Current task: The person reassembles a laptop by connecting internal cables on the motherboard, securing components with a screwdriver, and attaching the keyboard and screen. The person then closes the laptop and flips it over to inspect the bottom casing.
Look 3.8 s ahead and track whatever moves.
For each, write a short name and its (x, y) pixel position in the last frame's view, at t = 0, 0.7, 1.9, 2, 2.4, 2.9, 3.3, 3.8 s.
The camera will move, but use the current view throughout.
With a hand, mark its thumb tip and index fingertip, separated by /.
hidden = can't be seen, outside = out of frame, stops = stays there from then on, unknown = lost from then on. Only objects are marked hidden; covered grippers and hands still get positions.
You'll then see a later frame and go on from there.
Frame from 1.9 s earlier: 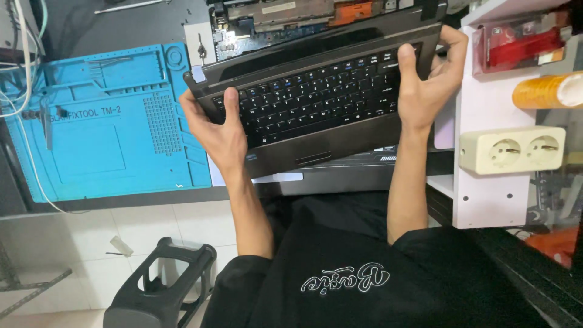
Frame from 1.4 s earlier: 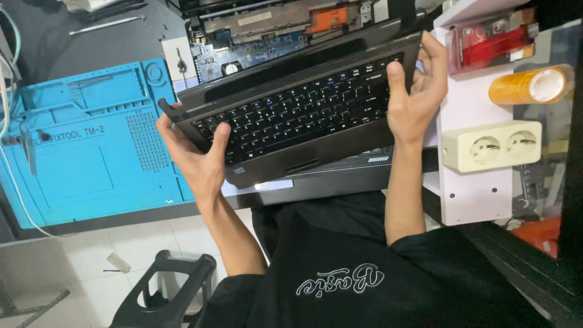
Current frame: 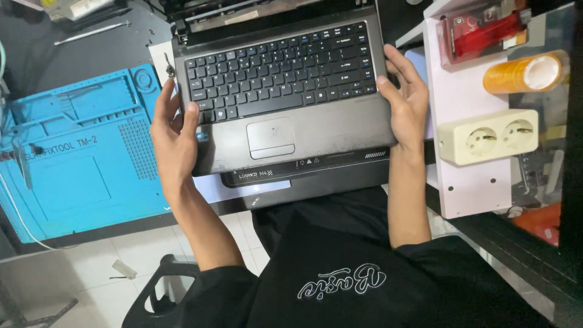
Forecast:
grey palmrest panel with black keyboard: (284, 91) (284, 74) (274, 68) (274, 63) (276, 49) (290, 58) (291, 65) (269, 72)
left hand: (194, 105)/(170, 81) (182, 112)/(167, 88) (226, 139)/(171, 116) (222, 133)/(171, 115) (199, 106)/(157, 102) (232, 142)/(198, 119) (241, 147)/(208, 124) (244, 150)/(210, 127)
right hand: (377, 81)/(387, 49) (392, 70)/(391, 32) (397, 75)/(404, 38) (401, 78)/(408, 36) (386, 84)/(396, 61) (439, 96)/(414, 36) (435, 98)/(397, 56) (394, 90)/(391, 64)

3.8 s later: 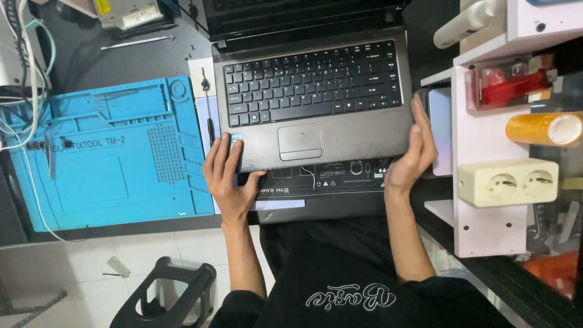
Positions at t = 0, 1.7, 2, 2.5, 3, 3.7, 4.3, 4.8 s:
grey palmrest panel with black keyboard: (312, 102) (321, 112) (321, 112) (321, 112) (321, 112) (321, 112) (321, 112) hidden
black Acer laptop: (308, 23) (319, 83) (318, 70) (317, 77) (324, 78) (322, 84) (317, 92) (317, 101)
left hand: (266, 166)/(238, 141) (247, 25)/(251, 32) (270, 69)/(291, 46) (283, 108)/(299, 84) (284, 94)/(288, 72) (243, 105)/(246, 87) (254, 138)/(257, 125) (269, 161)/(266, 149)
right hand: (417, 125)/(415, 101) (321, 169)/(315, 136) (321, 168)/(315, 136) (313, 169)/(309, 133) (237, 105)/(240, 95) (225, 116)/(229, 93) (236, 139)/(238, 126) (251, 151)/(252, 140)

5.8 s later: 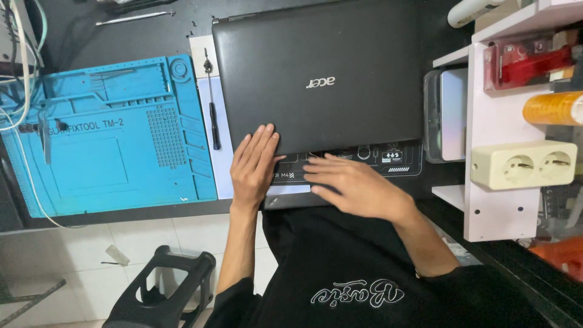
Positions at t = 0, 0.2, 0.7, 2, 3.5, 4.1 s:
black Acer laptop: (321, 80) (321, 80) (315, 79) (329, 115) (310, 126) (302, 134)
left hand: (280, 153)/(275, 133) (281, 154)/(276, 134) (233, 82)/(208, 69) (196, 145)/(167, 121) (154, 170)/(165, 114) (161, 178)/(183, 134)
right hand: (314, 185)/(305, 170) (369, 103)/(373, 86) (390, 33)/(409, 25) (497, 87)/(477, 55) (213, 174)/(183, 130) (211, 179)/(186, 136)

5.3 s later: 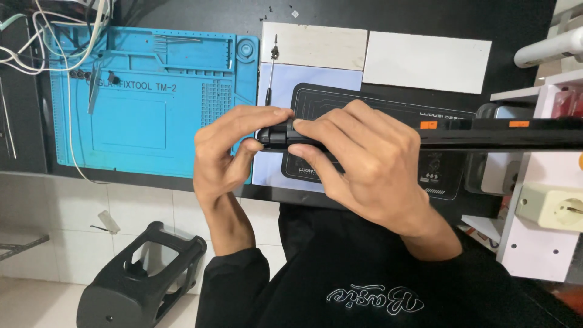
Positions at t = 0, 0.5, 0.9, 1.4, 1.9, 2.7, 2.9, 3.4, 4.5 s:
black Acer laptop: (419, 137) (423, 143) (421, 141) (425, 146) (428, 144) (427, 145) (428, 141) (436, 142) (419, 141)
left hand: (267, 137)/(277, 111) (276, 134)/(284, 109) (288, 142)/(291, 114) (295, 146)/(295, 128) (272, 148)/(285, 113) (261, 152)/(284, 117) (273, 163)/(287, 115) (280, 151)/(286, 112) (315, 131)/(312, 122)
right hand: (293, 147)/(303, 125) (297, 141)/(308, 128) (304, 145)/(306, 127) (303, 145)/(314, 133) (309, 143)/(315, 128) (301, 154)/(312, 130) (301, 154)/(311, 130) (309, 149)/(321, 122) (438, 142)/(448, 127)

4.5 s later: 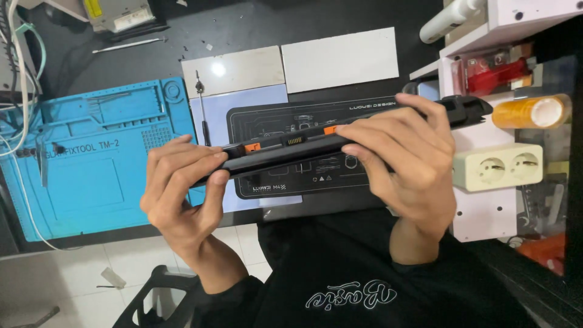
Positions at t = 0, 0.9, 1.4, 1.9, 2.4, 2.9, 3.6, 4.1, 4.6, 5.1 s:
black Acer laptop: (323, 148) (337, 132) (335, 136) (329, 153) (318, 131) (308, 89) (314, 80) (319, 81) (315, 85) (311, 87)
left hand: (228, 163)/(219, 158) (308, 138)/(300, 128) (303, 141)/(299, 133) (169, 211)/(197, 159) (134, 174)/(176, 131) (123, 112)/(166, 90) (165, 107)/(142, 100) (186, 101)/(166, 72) (208, 99)/(192, 87) (219, 120)/(193, 99)
right hand: (342, 143)/(342, 129) (466, 104)/(456, 71) (466, 117)/(443, 85) (497, 138)/(449, 104) (514, 120)/(452, 90) (509, 62)/(443, 48) (459, 65)/(500, 50) (473, 61)/(512, 52) (488, 82)/(464, 44) (320, 99)/(339, 77)

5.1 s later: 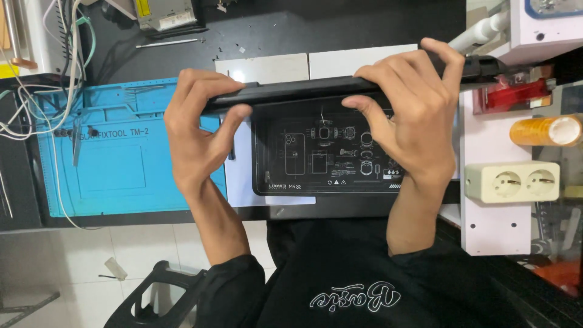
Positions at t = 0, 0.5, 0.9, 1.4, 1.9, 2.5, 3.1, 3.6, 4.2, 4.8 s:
black Acer laptop: (339, 87) (343, 147) (337, 165) (332, 171) (324, 161) (316, 164) (313, 170) (317, 175) (320, 171) (331, 160)
left hand: (254, 110)/(235, 88) (246, 179)/(252, 163) (256, 197)/(259, 195) (261, 212)/(261, 211) (258, 222)/(214, 177) (222, 176)/(232, 186) (219, 160)/(223, 153) (216, 115)/(222, 132) (236, 121)/(232, 133) (216, 158)/(201, 138)
right hand: (346, 99)/(365, 81) (406, 169)/(433, 140) (458, 211)/(467, 173) (421, 185)/(409, 172) (410, 184)/(398, 159) (395, 176)/(392, 151) (397, 179)/(397, 153) (423, 155)/(406, 138) (424, 128)/(406, 121) (459, 158)/(449, 142)

